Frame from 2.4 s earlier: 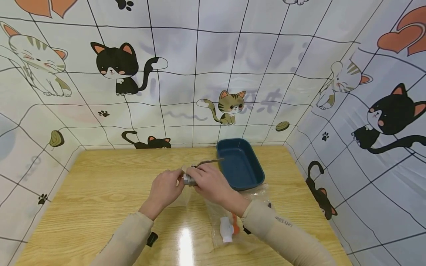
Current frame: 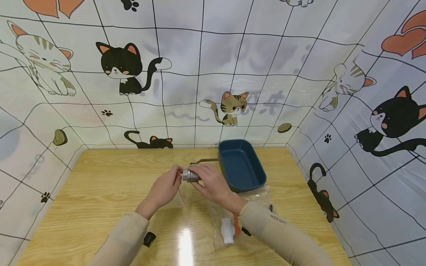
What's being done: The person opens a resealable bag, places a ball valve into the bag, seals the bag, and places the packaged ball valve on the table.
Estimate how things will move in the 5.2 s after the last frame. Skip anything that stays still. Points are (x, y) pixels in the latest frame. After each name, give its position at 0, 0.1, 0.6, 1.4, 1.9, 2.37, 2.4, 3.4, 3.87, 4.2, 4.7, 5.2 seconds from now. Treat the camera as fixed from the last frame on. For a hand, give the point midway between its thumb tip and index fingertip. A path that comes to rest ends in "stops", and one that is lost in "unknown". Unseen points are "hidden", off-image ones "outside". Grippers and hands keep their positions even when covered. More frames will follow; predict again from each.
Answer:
silver metal ball valve with lever handle: (191, 175) (191, 174) (186, 187) (185, 187) (187, 187) (185, 192) (185, 192) (183, 191) (181, 192) (180, 191) (179, 194) (185, 196)
left hand: (185, 174) (184, 174) (185, 173) (186, 173) (189, 176) (185, 179) (184, 179) (188, 178) (185, 173) (183, 169) (176, 168) (173, 165)
right hand: (192, 177) (191, 175) (189, 188) (188, 188) (190, 186) (187, 190) (187, 191) (187, 197) (188, 194) (188, 198) (190, 191) (189, 184)

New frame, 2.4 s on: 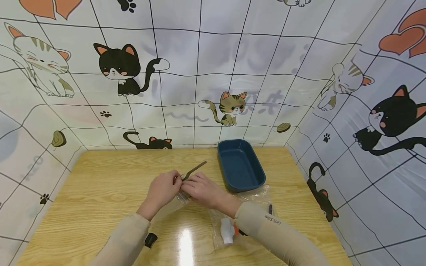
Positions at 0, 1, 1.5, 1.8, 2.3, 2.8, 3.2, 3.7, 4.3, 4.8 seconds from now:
clear resealable bag with red zip line: (178, 197) (178, 196) (178, 193) (177, 191) (178, 191) (180, 191) (186, 189) stops
left hand: (183, 179) (187, 178) (184, 173) (182, 169) (175, 169) (172, 166) (174, 172) (172, 175) (174, 175) (180, 178)
right hand: (186, 191) (186, 198) (188, 195) (187, 198) (189, 191) (188, 185) (199, 174) (200, 167) (198, 174) (193, 170)

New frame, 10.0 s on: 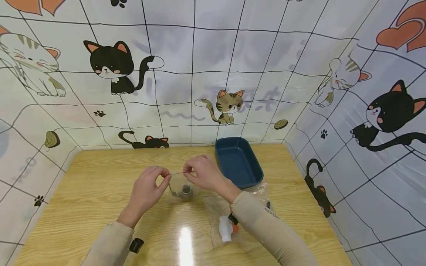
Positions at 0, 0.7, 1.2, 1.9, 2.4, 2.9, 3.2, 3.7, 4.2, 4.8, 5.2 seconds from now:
left hand: (172, 177) (182, 176) (183, 176) (183, 176) (184, 176) (184, 176) (184, 176) (183, 176) (183, 176) (184, 175) (175, 177)
right hand: (188, 174) (185, 175) (187, 175) (189, 174) (193, 173) (195, 172) (197, 172) (199, 171) (203, 170) stops

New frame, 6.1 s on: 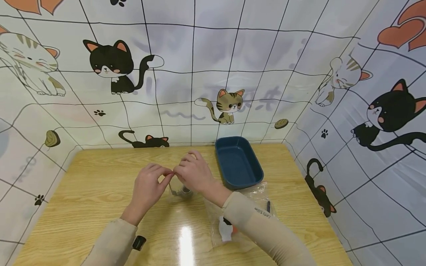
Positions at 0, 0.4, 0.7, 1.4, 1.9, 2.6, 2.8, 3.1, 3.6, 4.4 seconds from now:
silver metal ball valve with lever handle: (185, 191) (185, 191) (186, 191) (186, 191) (186, 191) (186, 191) (186, 191) (185, 194) (173, 218) (174, 213)
clear resealable bag with red zip line: (186, 188) (186, 188) (187, 187) (187, 184) (188, 184) (186, 184) (185, 184) (181, 186) (172, 203) (173, 201)
left hand: (175, 175) (176, 176) (178, 175) (174, 172) (175, 171) (172, 173) (170, 173) (164, 172) (156, 180) (149, 179)
right hand: (177, 172) (180, 173) (186, 172) (206, 168) (209, 168) (194, 182) (191, 182) (188, 184) (179, 199) (179, 191)

